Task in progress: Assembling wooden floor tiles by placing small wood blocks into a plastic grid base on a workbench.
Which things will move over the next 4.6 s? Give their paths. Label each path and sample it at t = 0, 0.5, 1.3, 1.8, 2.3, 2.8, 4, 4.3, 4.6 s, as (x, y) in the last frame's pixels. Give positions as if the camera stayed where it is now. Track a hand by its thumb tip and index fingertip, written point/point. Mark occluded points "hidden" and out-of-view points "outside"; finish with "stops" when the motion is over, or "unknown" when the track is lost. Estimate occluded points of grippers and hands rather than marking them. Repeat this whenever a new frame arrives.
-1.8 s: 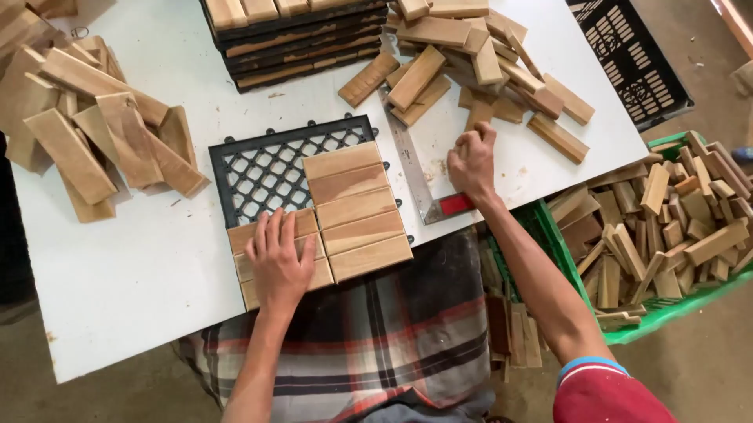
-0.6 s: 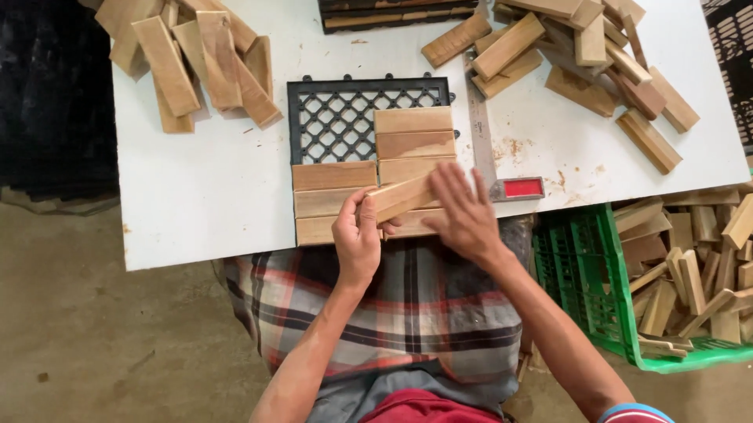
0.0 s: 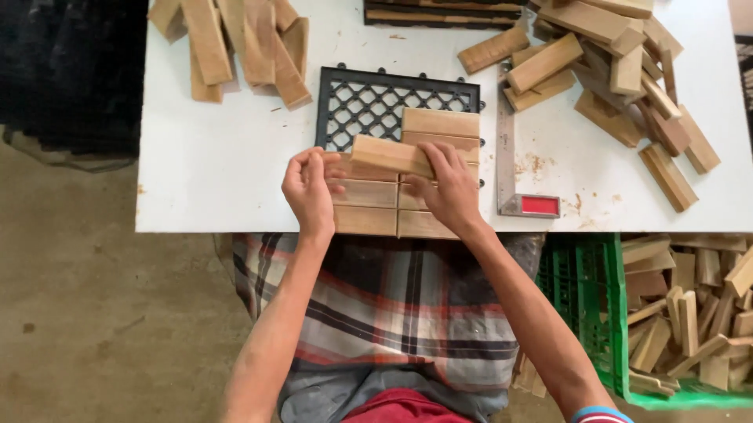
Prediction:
light wooden slat: (393, 155) (351, 140) (365, 138) stops
wooden slat with rough edge: (545, 63) (545, 63) (549, 64) (547, 102) (391, 164) (386, 160) (382, 152) (375, 149) (367, 140)
left hand: (314, 155)/(321, 152) (316, 159)/(324, 150) (397, 164)/(384, 132) (399, 163)/(386, 132) (357, 144)/(360, 142) (351, 139)/(356, 139) (335, 131)/(349, 126) (333, 129)/(350, 122) (320, 131)/(338, 122)
right hand: (405, 181)/(420, 143) (393, 153)/(373, 133) (519, 73)/(575, 51) (531, 125)/(536, 115) (428, 162)/(416, 150) (418, 149)/(407, 144) (438, 133)/(423, 133) (415, 150)/(413, 136) (382, 165)/(385, 126)

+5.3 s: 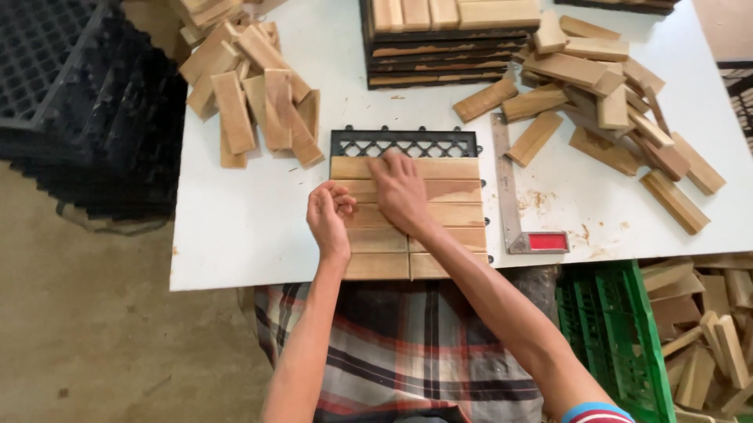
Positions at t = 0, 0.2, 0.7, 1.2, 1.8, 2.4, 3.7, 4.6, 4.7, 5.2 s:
wooden slat with rough edge: (365, 168) (369, 166) (369, 166) (369, 167) (338, 187) (230, 174) stops
pale wooden slat: (534, 137) (534, 137) (534, 137) (534, 137) (534, 137) (534, 137) (475, 198) (389, 240) stops
left hand: (320, 190)/(333, 184) (329, 185)/(339, 182) (400, 191)/(391, 166) (377, 188)/(375, 191) (335, 198)/(337, 203) (371, 188)/(360, 174) (377, 203)/(365, 186) (369, 217)/(378, 225) (364, 218)/(375, 226) (363, 223)/(374, 232)
right hand: (377, 176)/(367, 163) (388, 207)/(386, 181) (412, 207)/(421, 174) (387, 176)/(401, 157) (350, 191)/(357, 191) (391, 166)/(393, 134) (493, 194)/(472, 195) (413, 196)/(413, 201) (429, 184)/(431, 189) (432, 204)/(437, 194)

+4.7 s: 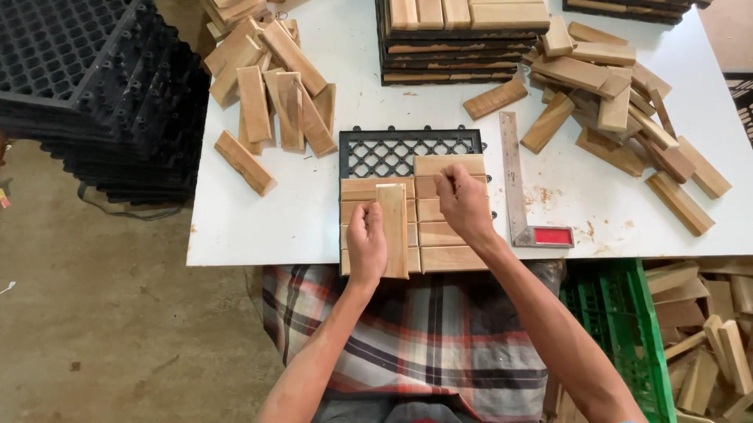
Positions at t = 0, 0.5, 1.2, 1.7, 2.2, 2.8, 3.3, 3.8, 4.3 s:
pale wooden slat: (393, 230) (393, 234) (375, 159) (377, 168) stops
dark brown wooden slat: (547, 122) (547, 122) (547, 122) (547, 122) (563, 113) (518, 146) (455, 181) (452, 154) (438, 143)
left hand: (374, 206)/(384, 215) (373, 212)/(382, 222) (342, 199)/(337, 176) (353, 191)/(347, 161) (423, 205)/(412, 173) (419, 204)/(417, 170) (417, 202)/(415, 168) stops
right hand: (438, 178)/(439, 183) (439, 198)/(444, 188) (391, 170)/(391, 149) (403, 173)/(389, 153) (507, 138)/(532, 112) (541, 167)/(530, 156) (473, 174)/(469, 167) (456, 172)/(458, 145) (436, 149)/(434, 136)

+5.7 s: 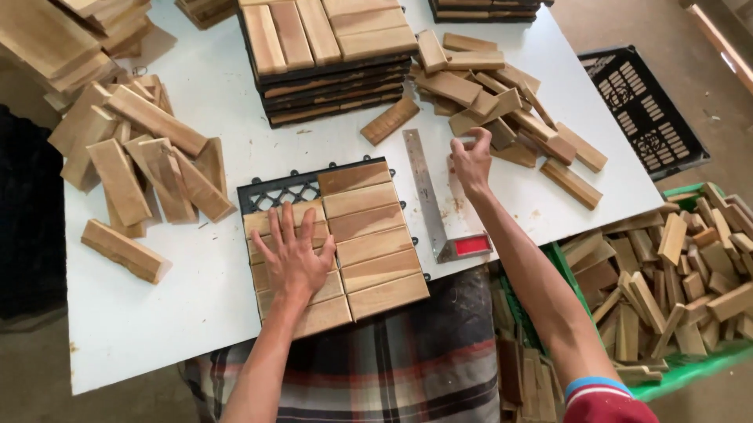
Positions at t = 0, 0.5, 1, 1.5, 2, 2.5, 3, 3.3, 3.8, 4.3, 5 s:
tan wooden slat: (448, 87) (448, 87) (426, 106) (385, 192) (307, 299) (315, 348) (296, 303) (268, 195) (253, 193) (254, 208) (254, 208)
left hand: (331, 240)/(312, 212) (333, 239)/(315, 213) (332, 237)/(315, 210) (321, 232)/(310, 212) (292, 268)/(315, 247) (287, 317)/(332, 305) (312, 283)/(317, 286) (246, 202)/(235, 187) (243, 215)/(251, 195) (288, 218)/(269, 192) (306, 300)/(279, 268)
right hand: (453, 140)/(470, 131) (471, 103)/(463, 125) (436, 133)/(443, 110) (413, 206)/(405, 204) (317, 309)/(331, 267) (323, 236)/(326, 196) (323, 274)/(319, 238) (310, 177)/(318, 160) (289, 201)/(292, 176) (321, 201)/(324, 171) (356, 324)/(351, 277)

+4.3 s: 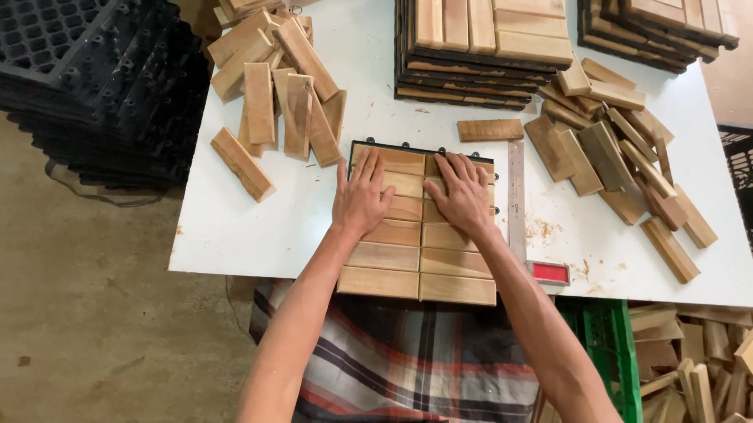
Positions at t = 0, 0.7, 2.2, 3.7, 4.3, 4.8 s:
light wooden slat: (379, 283) (379, 283) (465, 273) (440, 306) (394, 255) (427, 265)
greyish wooden slat: (384, 256) (384, 256) (384, 256) (410, 320) (392, 295) (392, 295)
reddish wooden slat: (391, 233) (391, 233) (391, 233) (395, 259) (365, 285) (361, 287)
left hand: (395, 188)/(384, 159) (390, 269)/(374, 231) (379, 274)/(366, 238) (393, 275)/(365, 260) (368, 296)/(347, 275) (373, 290)/(357, 269)
right hand: (425, 184)/(436, 156) (427, 308)/(437, 263) (494, 283)/(482, 279) (427, 293)/(427, 285) (390, 265)/(394, 260) (425, 265)/(442, 235)

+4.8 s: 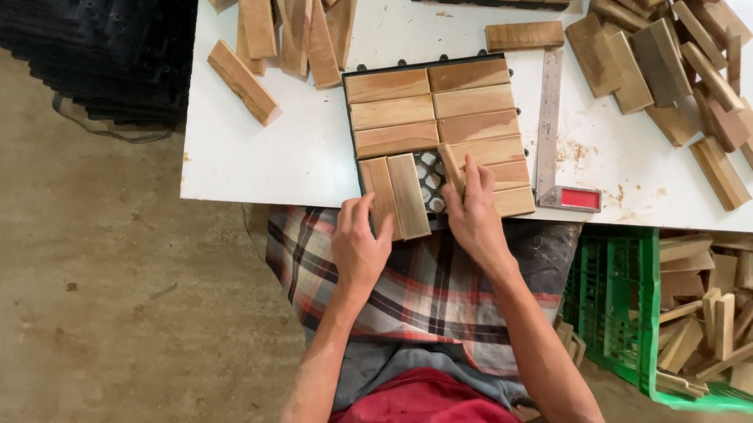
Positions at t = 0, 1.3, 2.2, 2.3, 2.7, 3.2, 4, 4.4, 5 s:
black plastic grid tile base: (439, 146) (439, 146) (415, 161) (416, 161) (426, 147) (438, 144) (425, 119) stops
dark brown wooden slat: (468, 75) (468, 75) (468, 75) (468, 75) (468, 75) (468, 75) (468, 75) (472, 184) (475, 193)
light wooden slat: (453, 172) (436, 175) stops
reddish wooden slat: (379, 199) (441, 49) stops
left hand: (390, 218)/(374, 196) (449, 241)/(429, 174) (403, 252)/(434, 212) (391, 250)/(428, 195) (357, 186)/(351, 164) (413, 159)/(374, 129) (441, 168)/(433, 138) (444, 164)/(437, 138) (439, 158)/(421, 141)
right hand: (446, 191)/(465, 159) (453, 207)/(451, 193) (503, 124)/(515, 106) (509, 128)/(518, 112) (492, 200)/(521, 183) (456, 246)/(508, 221) (444, 208)/(480, 185) (450, 205)/(486, 183) (466, 206)/(492, 175)

